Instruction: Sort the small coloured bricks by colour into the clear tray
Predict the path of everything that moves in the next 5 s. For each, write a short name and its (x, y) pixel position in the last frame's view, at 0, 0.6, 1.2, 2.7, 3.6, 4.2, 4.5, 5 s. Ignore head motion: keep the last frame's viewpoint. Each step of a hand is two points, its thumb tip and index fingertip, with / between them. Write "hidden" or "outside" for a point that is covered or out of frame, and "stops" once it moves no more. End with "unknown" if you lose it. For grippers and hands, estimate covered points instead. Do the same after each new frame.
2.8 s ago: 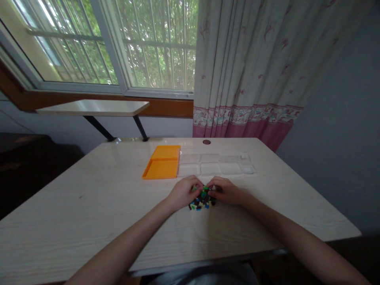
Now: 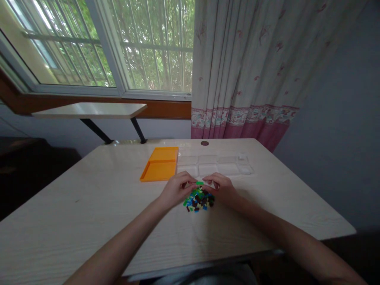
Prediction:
long green brick: (200, 184) (208, 174) (211, 165) (230, 171) stops
small yellow brick: hidden hidden hidden hidden (201, 186) (215, 166) (219, 164) (234, 158)
left hand: (197, 185)/(196, 184) (195, 185)/(196, 182) (191, 188)/(197, 188) (195, 191)/(197, 192) (200, 186)/(201, 189) (196, 188)/(198, 190) (197, 194)/(198, 192) (196, 191)/(197, 193)
right hand: (204, 187)/(204, 181) (211, 178)/(210, 175) (214, 168)/(212, 165) (213, 185)/(210, 186) (205, 189)/(203, 187) (216, 169)/(215, 169) (220, 165)/(219, 166) (235, 161)/(234, 160)

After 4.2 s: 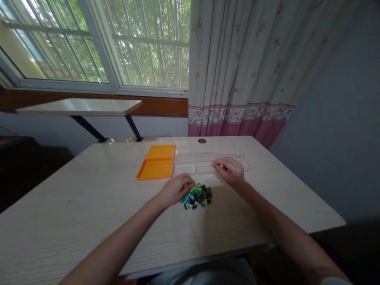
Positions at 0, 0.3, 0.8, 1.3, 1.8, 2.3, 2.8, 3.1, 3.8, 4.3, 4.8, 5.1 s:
small yellow brick: (212, 163) (216, 160) (230, 155) (238, 161) (245, 167) stops
green brick: hidden hidden hidden hidden (196, 182) (196, 181) (215, 167) (218, 164) (224, 161) (221, 165) stops
small blue brick: hidden hidden hidden hidden hidden hidden hidden hidden hidden hidden (196, 188) (206, 173)
left hand: (193, 186)/(195, 188) (194, 192)/(195, 189) (193, 189)/(194, 190) (192, 182)/(192, 185) (195, 179)/(192, 185) (194, 178)/(191, 185) (189, 197)/(182, 198) (187, 196)/(184, 197) (187, 188)/(189, 190) (192, 188)/(192, 188) (191, 191)/(193, 191) (187, 195)/(191, 193)
right hand: (213, 166)/(212, 166) (217, 162)/(216, 163) (232, 158)/(231, 158) (243, 160)/(242, 161) (195, 189)/(201, 182) (200, 183)/(200, 181) (219, 170)/(218, 168) (222, 167)/(220, 165) (228, 162)/(226, 160) (208, 178)/(206, 178) (199, 190)/(197, 189) (207, 180)/(205, 179)

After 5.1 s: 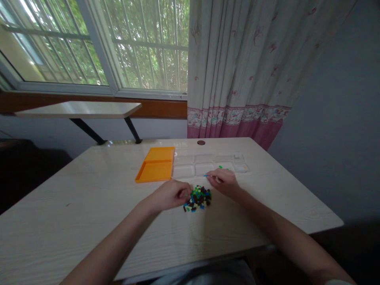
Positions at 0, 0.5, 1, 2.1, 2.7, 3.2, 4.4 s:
small blue brick: (205, 175) (212, 170) (212, 166) (211, 172) stops
dark brown brick: hidden hidden hidden (196, 188) (197, 186) (185, 172) (179, 174)
left hand: (186, 197)/(190, 195) (186, 204)/(189, 206) (187, 202)/(189, 205) (194, 191)/(194, 191) (194, 189)/(195, 188) (184, 176)/(185, 174) (192, 188)/(195, 185)
right hand: (206, 181)/(204, 181) (215, 172)/(212, 171) (216, 168)/(214, 167) (200, 191)/(197, 188) (200, 189)/(198, 187) (209, 207)/(209, 204) (202, 192)/(203, 193)

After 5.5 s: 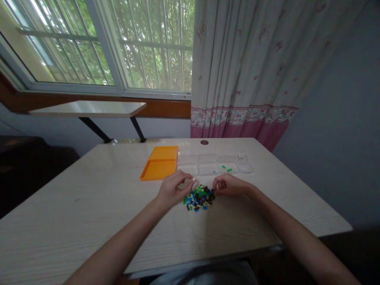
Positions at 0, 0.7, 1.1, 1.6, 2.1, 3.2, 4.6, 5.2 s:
small white brick: (194, 180) (166, 162) (166, 165) (167, 169) stops
small pale yellow brick: hidden hidden hidden hidden (202, 186) (232, 161) hidden hidden
wide green brick: hidden hidden hidden hidden hidden hidden (209, 176) (219, 167)
left hand: (191, 183)/(191, 180) (166, 164)/(166, 162) (170, 169)/(173, 167) (198, 192)/(200, 192) (196, 192)/(198, 191) (183, 198)/(183, 199) (185, 190)/(188, 193) (183, 196)/(184, 200)
right hand: (216, 195)/(215, 192) (215, 195)/(215, 193) (211, 187)/(210, 187) (204, 193)/(204, 191) (205, 188)/(204, 187) (234, 162)/(232, 161) (212, 179)/(209, 176) (220, 170)/(219, 166)

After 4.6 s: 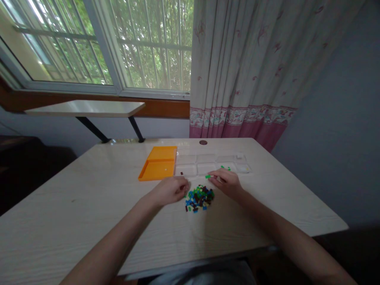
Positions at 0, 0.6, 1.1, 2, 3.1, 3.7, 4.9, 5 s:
wide green brick: (208, 177) (217, 167) (228, 158) hidden (223, 166) stops
small green brick: hidden hidden hidden hidden (201, 183) (216, 167) (222, 167) (222, 168)
left hand: (184, 190)/(186, 193) (181, 196)/(182, 200) (181, 195)/(184, 195) (189, 184)/(191, 186) (194, 192)/(195, 190) (191, 195)/(194, 197) stops
right hand: (211, 179)/(208, 176) (219, 170)/(217, 166) (230, 161)/(230, 160) (222, 169)/(220, 168) (206, 185)/(203, 185) (220, 170)/(217, 169) (225, 168)/(223, 168) (225, 167)/(224, 168)

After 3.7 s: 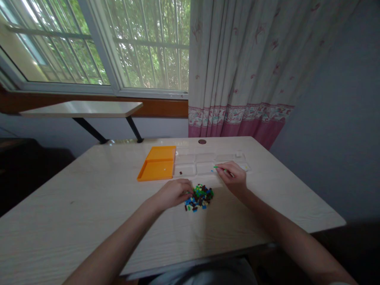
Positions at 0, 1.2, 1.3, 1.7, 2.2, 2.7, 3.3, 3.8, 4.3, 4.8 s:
blue brick: hidden hidden hidden hidden hidden (197, 190) (197, 188) (206, 176) (213, 167) (214, 163)
left hand: (191, 195)/(193, 196) (189, 197)/(193, 196) (189, 197)/(193, 196) (190, 195)/(191, 197) (189, 198)/(193, 198) (188, 194)/(194, 191) (193, 191)/(195, 192) (185, 187)/(187, 189) (185, 191)/(188, 192) (187, 189)/(189, 190)
right hand: (219, 169)/(216, 168) (224, 167)/(223, 167) (224, 166)/(223, 167) (218, 170)/(216, 171) (207, 189)/(204, 188) (204, 193)/(201, 194) (201, 192)/(198, 190) (210, 178)/(207, 176) (218, 169)/(216, 167) (218, 165)/(217, 163)

